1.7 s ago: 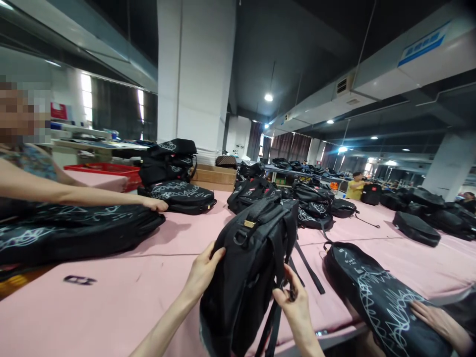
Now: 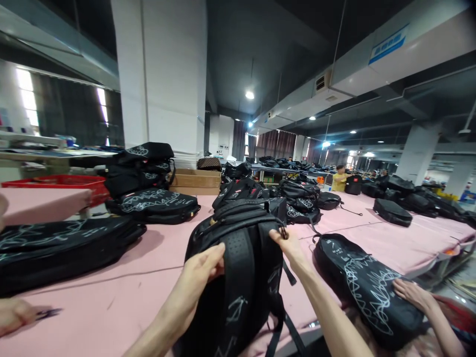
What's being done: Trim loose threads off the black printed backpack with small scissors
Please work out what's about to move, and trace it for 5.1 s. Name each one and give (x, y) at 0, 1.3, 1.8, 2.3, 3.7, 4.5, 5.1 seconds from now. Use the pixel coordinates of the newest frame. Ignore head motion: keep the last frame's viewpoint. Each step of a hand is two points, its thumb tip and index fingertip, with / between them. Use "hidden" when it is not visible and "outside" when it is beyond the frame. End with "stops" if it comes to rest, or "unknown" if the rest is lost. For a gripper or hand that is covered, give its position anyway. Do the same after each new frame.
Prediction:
black printed backpack: (234, 283) (225, 342) (235, 310) (252, 290) (246, 286) (237, 295) (236, 313)
small thread scissors: (283, 233) (202, 324) (288, 246) (288, 243) (262, 216) (269, 211) (255, 216)
right hand: (274, 231)/(272, 236) (213, 312)/(222, 289) (289, 256)/(278, 240) (283, 244)/(284, 240) (248, 222)/(240, 219) (255, 235)/(249, 234) (243, 229)/(243, 230)

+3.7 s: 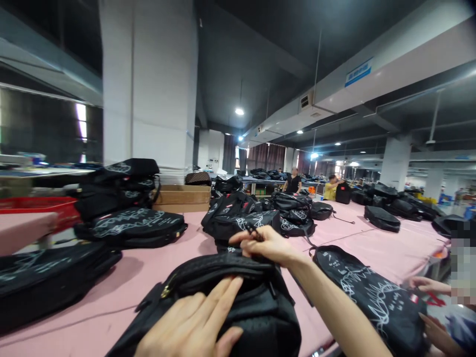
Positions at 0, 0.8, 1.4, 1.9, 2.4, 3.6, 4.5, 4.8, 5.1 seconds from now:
black printed backpack: (238, 317) (228, 330) (227, 353) outside outside (206, 319) (203, 340) (213, 346) outside
small thread scissors: (254, 234) (261, 228) (247, 234) (226, 236) (229, 239) (228, 208) (275, 263) (273, 261) (274, 271)
right hand: (239, 241)/(231, 239) (247, 255)/(241, 255) (234, 250)/(234, 250) (212, 249)/(229, 252) (216, 252)/(231, 257) (223, 212)/(222, 207) (256, 270)/(269, 278) (254, 274)/(249, 275) (260, 292)/(250, 289)

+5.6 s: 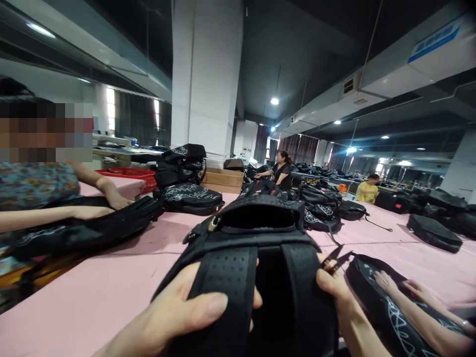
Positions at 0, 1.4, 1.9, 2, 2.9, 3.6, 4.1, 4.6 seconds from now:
black printed backpack: (257, 293) outside outside outside (235, 338) (240, 337) (235, 321) (240, 320)
small thread scissors: (335, 262) (273, 311) (274, 315) (274, 316) (285, 271) (298, 268) (268, 255) (260, 261)
left hand: (228, 297)/(249, 268) (200, 335)/(207, 352) outside outside (242, 247)/(245, 245) (260, 245)/(260, 253) unknown
right hand: (312, 273)/(294, 262) (261, 311)/(264, 323) (262, 314)/(265, 323) (261, 316)/(265, 323) (273, 273)/(273, 274) (280, 266)/(279, 264) (266, 253)/(263, 252) (266, 259)/(260, 258)

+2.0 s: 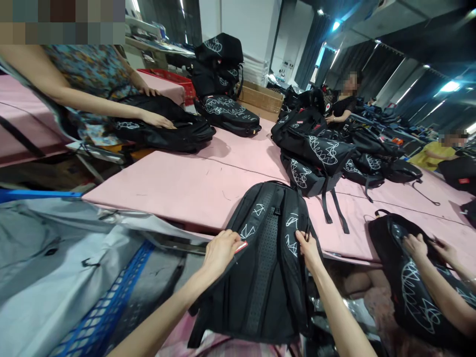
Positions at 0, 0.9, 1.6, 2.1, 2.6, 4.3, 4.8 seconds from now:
black printed backpack: (264, 266) (273, 235) (274, 235) (274, 226) (279, 228) hidden (268, 251)
small thread scissors: (306, 235) (323, 208) (342, 210) (309, 189) (304, 192) (310, 197) (308, 198)
left hand: (241, 242)/(240, 245) (285, 174)/(286, 173) (300, 178)/(297, 185) unknown
right hand: (297, 231)/(297, 235) (311, 205)/(310, 206) (321, 202)/(319, 200) (309, 187)/(305, 185) (311, 192)/(304, 190) (312, 200)/(312, 197) (312, 199)/(312, 197)

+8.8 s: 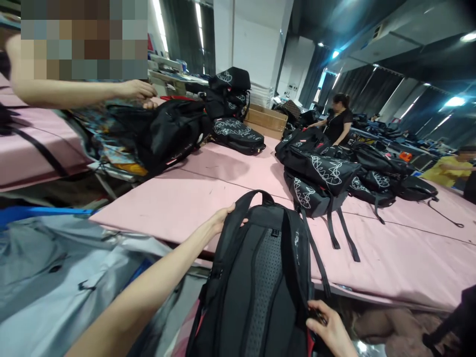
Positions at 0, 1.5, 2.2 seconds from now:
black printed backpack: (259, 283) (259, 325) (259, 312)
small thread scissors: (318, 315) (290, 274) (290, 266)
left hand: (236, 205)/(245, 214) (257, 274)/(261, 282) (272, 256)/(269, 260)
right hand: (308, 322)/(305, 306) (295, 272)/(289, 273) (297, 272)/(286, 270)

